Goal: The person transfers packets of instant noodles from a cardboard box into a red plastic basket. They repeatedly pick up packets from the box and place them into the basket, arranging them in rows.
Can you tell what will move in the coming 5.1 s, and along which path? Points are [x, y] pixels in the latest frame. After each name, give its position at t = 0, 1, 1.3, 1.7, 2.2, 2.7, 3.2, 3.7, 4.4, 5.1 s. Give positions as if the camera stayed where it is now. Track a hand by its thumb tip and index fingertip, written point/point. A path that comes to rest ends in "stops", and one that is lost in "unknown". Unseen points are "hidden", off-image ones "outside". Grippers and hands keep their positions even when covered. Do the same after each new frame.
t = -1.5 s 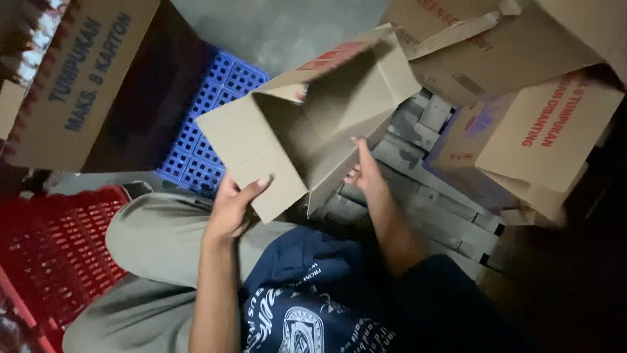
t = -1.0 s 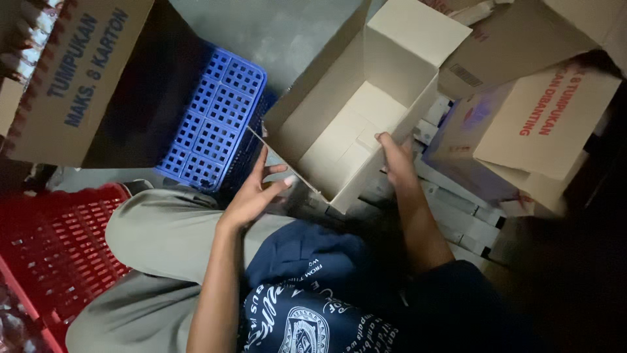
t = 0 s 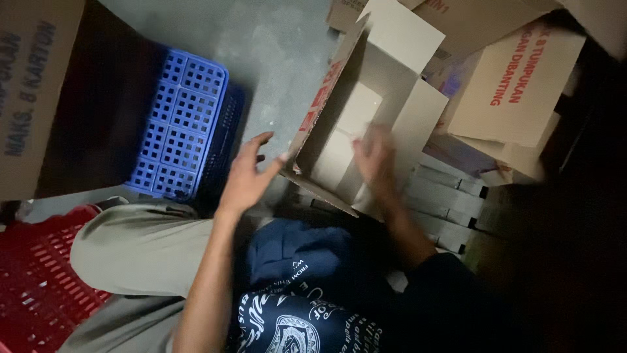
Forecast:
empty cardboard box: [361, 123] [356, 117] [366, 120] [357, 116] [351, 108] [342, 107] [340, 110] [337, 113] [350, 118] [349, 113]
left hand: [283, 162]/[272, 136] [286, 157]/[291, 123] [312, 195]/[316, 162] [290, 171]/[303, 156] [297, 177]/[293, 178] [296, 180]/[295, 181] [294, 183]/[294, 187] [290, 186]/[292, 187] [309, 191]/[310, 157] [301, 182]/[297, 156]
right hand: [356, 143]/[374, 131] [317, 195]/[318, 181] [319, 193]/[317, 186] [312, 197]/[306, 163] [274, 121]/[296, 112] [304, 114]/[318, 104] [387, 139]/[409, 134] [344, 128]/[360, 128] [371, 145]/[374, 141] [303, 147]/[311, 127]

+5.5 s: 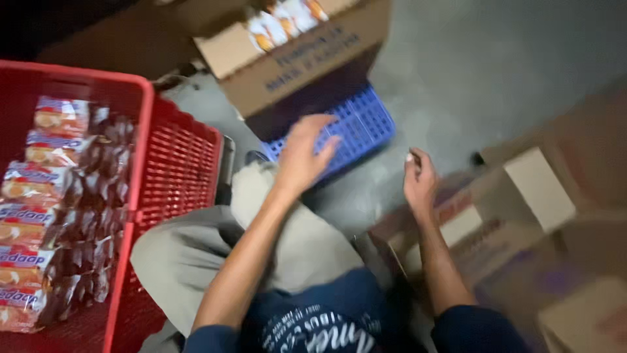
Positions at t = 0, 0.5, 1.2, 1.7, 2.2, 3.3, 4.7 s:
cardboard box of noodle packets: [299, 64] [303, 47] [306, 52] [326, 83] [330, 99] [326, 96] [316, 108]
left hand: [338, 147]/[337, 127] [253, 105]/[246, 104] [251, 122]/[250, 128] [279, 162]/[277, 163] [285, 177]/[292, 168] [280, 171]/[311, 129] [260, 163]/[236, 149]
right hand: [411, 163]/[415, 155] [385, 17]/[394, 15] [390, 41]/[387, 41] [416, 74]/[414, 72] [427, 87]/[421, 85] [397, 117]/[413, 110] [346, 144]/[353, 137]

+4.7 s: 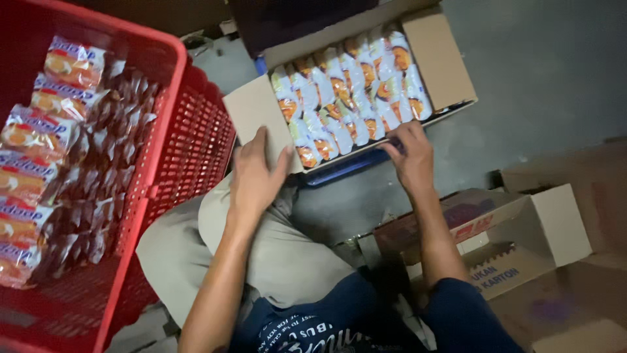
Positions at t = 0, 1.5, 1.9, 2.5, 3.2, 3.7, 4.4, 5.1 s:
cardboard box of noodle packets: [348, 98] [366, 98] [355, 96] [359, 94] [356, 101] [357, 93] [360, 101] [361, 90]
left hand: [288, 154]/[263, 133] [276, 85]/[264, 65] [282, 71]/[273, 65] [285, 70]/[274, 66] [287, 76]/[274, 72] [277, 93]/[254, 81] [263, 121]/[259, 114] [273, 120]/[272, 108]
right hand: [380, 147]/[389, 141] [297, 52]/[325, 60] [358, 61]/[365, 43] [443, 52]/[469, 29] [455, 51]/[448, 59] [508, 74]/[503, 62] [472, 95]/[480, 82] [438, 85]/[449, 73]

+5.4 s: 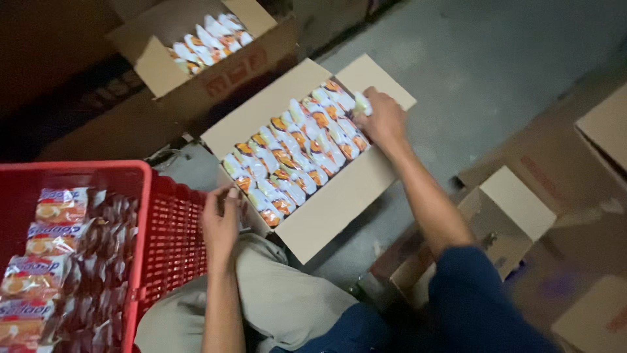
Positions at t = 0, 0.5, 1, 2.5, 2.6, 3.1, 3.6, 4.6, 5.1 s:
instant noodle packet: [361, 106] [190, 202] [46, 301] [133, 215] stops
instant noodle packet: hidden [349, 137] [349, 137] [349, 137] [349, 137] [349, 137] [349, 137] [336, 122] [284, 125]
left hand: [237, 196]/[234, 190] [174, 246]/[165, 218] [86, 285]/[70, 265] [160, 223]/[119, 220] [159, 223]/[124, 217] [166, 232]/[133, 216] [133, 227]/[127, 211] [144, 233]/[123, 221] [151, 232]/[128, 218]
right hand: [358, 121]/[364, 103] [226, 230]/[223, 239] outside [149, 273]/[154, 266] [153, 275]/[156, 265] [152, 294]/[136, 285] [240, 220]/[235, 212] [341, 136]/[348, 130] [295, 147]/[286, 140]

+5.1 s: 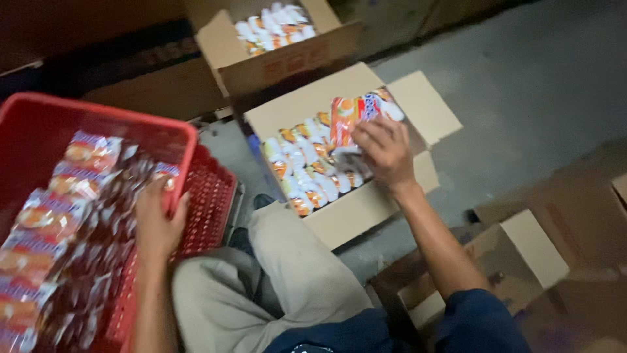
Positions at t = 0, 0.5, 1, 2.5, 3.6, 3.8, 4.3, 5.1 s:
instant noodle packet: [357, 122] [170, 206] [89, 231] [142, 201] stops
instant noodle packet: [376, 149] [376, 149] [376, 149] hidden [379, 137] [377, 140] [312, 149] [98, 228]
left hand: [188, 201]/[169, 182] [178, 206]/[160, 183] [99, 227]/[56, 223] [166, 209]/[137, 197] [157, 227]/[160, 212] [157, 225]/[159, 213] [136, 213]/[134, 205] [89, 243]/[58, 235]
right hand: [358, 146]/[352, 137] [192, 229]/[186, 227] [185, 228]/[168, 227] [174, 243]/[166, 233] [385, 149]/[389, 151] [379, 154]/[388, 150] [316, 176]/[313, 177] [124, 257]/[114, 253]

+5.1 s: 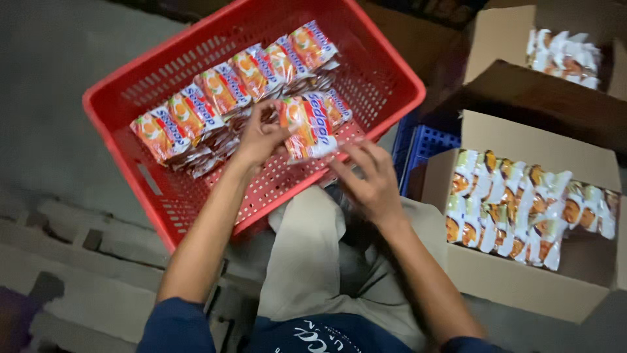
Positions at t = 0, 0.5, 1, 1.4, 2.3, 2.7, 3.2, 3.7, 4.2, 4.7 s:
instant noodle packet: [308, 126] [266, 159] [287, 143] [286, 141] [278, 134] stops
instant noodle packet: hidden hidden hidden hidden [541, 253] [541, 253] [534, 236] [530, 230] [568, 221] [395, 161]
left hand: [300, 134]/[280, 108] [263, 151]/[243, 139] [275, 136]/[261, 125] [289, 154]/[282, 125] [336, 136]/[323, 125] [351, 142]/[351, 135] [343, 139]/[343, 137] [350, 142]/[349, 140] [341, 134]/[344, 126] [356, 144]/[351, 119]
right hand: [337, 175]/[334, 167] [357, 165]/[344, 155] [344, 166]/[341, 155] [340, 168]/[338, 155] [402, 198]/[401, 178] [570, 248]/[578, 246] [568, 239]/[564, 241] [544, 245]/[558, 249] [596, 255]/[624, 262] [403, 182]/[396, 179]

